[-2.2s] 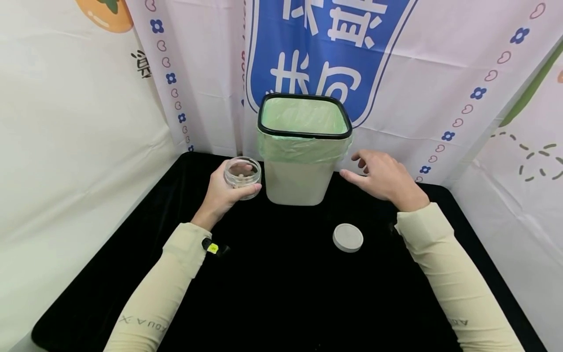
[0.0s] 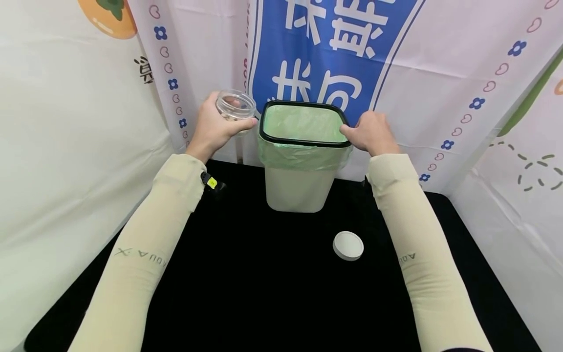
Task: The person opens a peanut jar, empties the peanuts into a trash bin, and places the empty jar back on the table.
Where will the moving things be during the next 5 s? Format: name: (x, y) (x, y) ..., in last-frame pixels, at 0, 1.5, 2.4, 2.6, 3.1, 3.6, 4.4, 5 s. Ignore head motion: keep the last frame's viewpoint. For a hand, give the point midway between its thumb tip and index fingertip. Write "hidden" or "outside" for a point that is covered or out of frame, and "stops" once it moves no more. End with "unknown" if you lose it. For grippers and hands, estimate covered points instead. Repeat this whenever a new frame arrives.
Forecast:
clear plastic jar: (235, 110) (244, 93) (259, 88) (263, 88) (269, 89) (276, 93) (280, 95) (285, 96)
peanuts: (232, 115) (243, 99) hidden hidden hidden hidden hidden hidden
left hand: (238, 108) (243, 93) (256, 90) (259, 91) (262, 92) (268, 96) (268, 96) (272, 92)

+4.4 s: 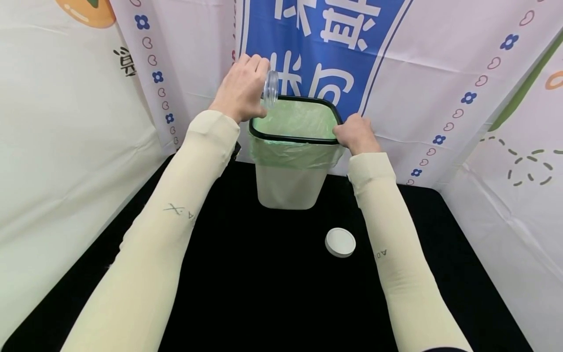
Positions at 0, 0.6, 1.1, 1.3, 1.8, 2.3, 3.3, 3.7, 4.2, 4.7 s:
clear plastic jar: (269, 89) (274, 90) (277, 91) (278, 92) (278, 93) (278, 93) (281, 96) (284, 98) (285, 100) (291, 97)
peanuts: hidden hidden (287, 127) hidden hidden hidden hidden (279, 119) (277, 119) hidden
left hand: (257, 90) (260, 86) (263, 87) (261, 86) (262, 85) (262, 82) (268, 84) (271, 79) (276, 78) (278, 81)

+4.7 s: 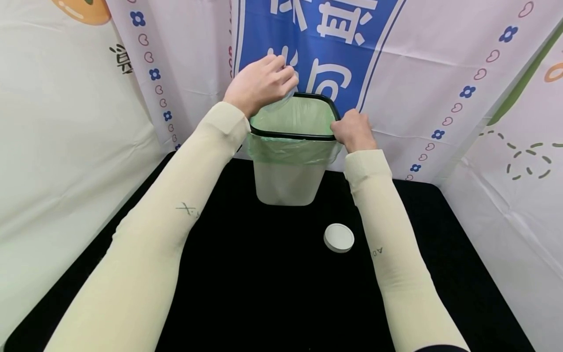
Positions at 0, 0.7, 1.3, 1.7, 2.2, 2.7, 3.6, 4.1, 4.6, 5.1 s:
clear plastic jar: (287, 93) (286, 94) (281, 95) (279, 94) (275, 90) (273, 88) (269, 84) (264, 82) stops
left hand: (274, 76) (271, 78) (267, 78) (262, 78) (260, 80) (258, 83) stops

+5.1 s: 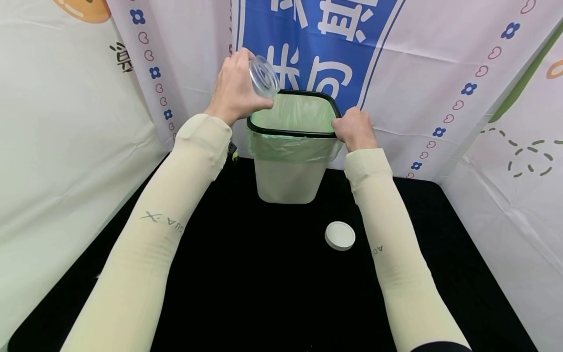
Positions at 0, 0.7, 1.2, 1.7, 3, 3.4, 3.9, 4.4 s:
clear plastic jar: (261, 78) (258, 77) (257, 77) (257, 79) (258, 83) (261, 86) (265, 89) (270, 93)
left hand: (257, 82) (254, 78) (255, 76) (257, 75) (260, 78) (262, 79) (267, 82) (272, 86)

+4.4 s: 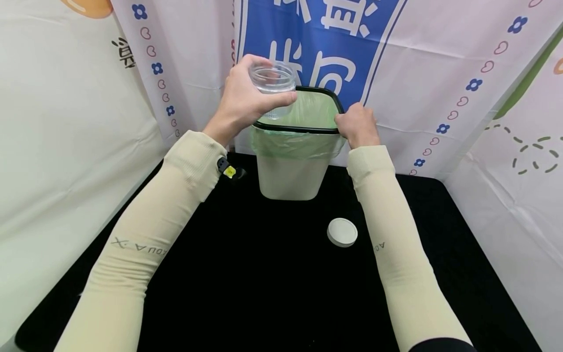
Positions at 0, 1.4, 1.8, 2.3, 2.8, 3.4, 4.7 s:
clear plastic jar: (273, 89) (282, 113) (283, 120) (283, 131) (282, 142) (280, 158) (278, 187)
left hand: (275, 81) (287, 106) (286, 112) (287, 122) (286, 134) (283, 151) (278, 180)

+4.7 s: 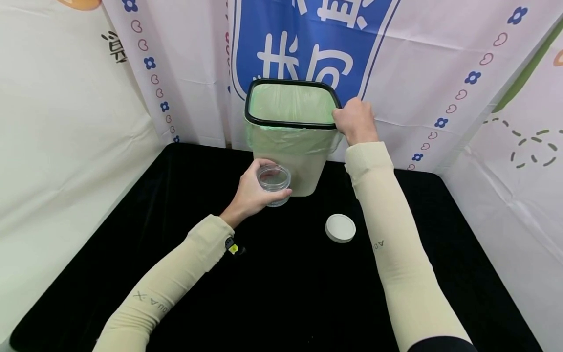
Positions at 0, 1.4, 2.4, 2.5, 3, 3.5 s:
clear plastic jar: (274, 184) (275, 202) (277, 208) stops
left hand: (275, 177) (273, 193) (275, 201) (276, 201) (276, 203) (273, 194)

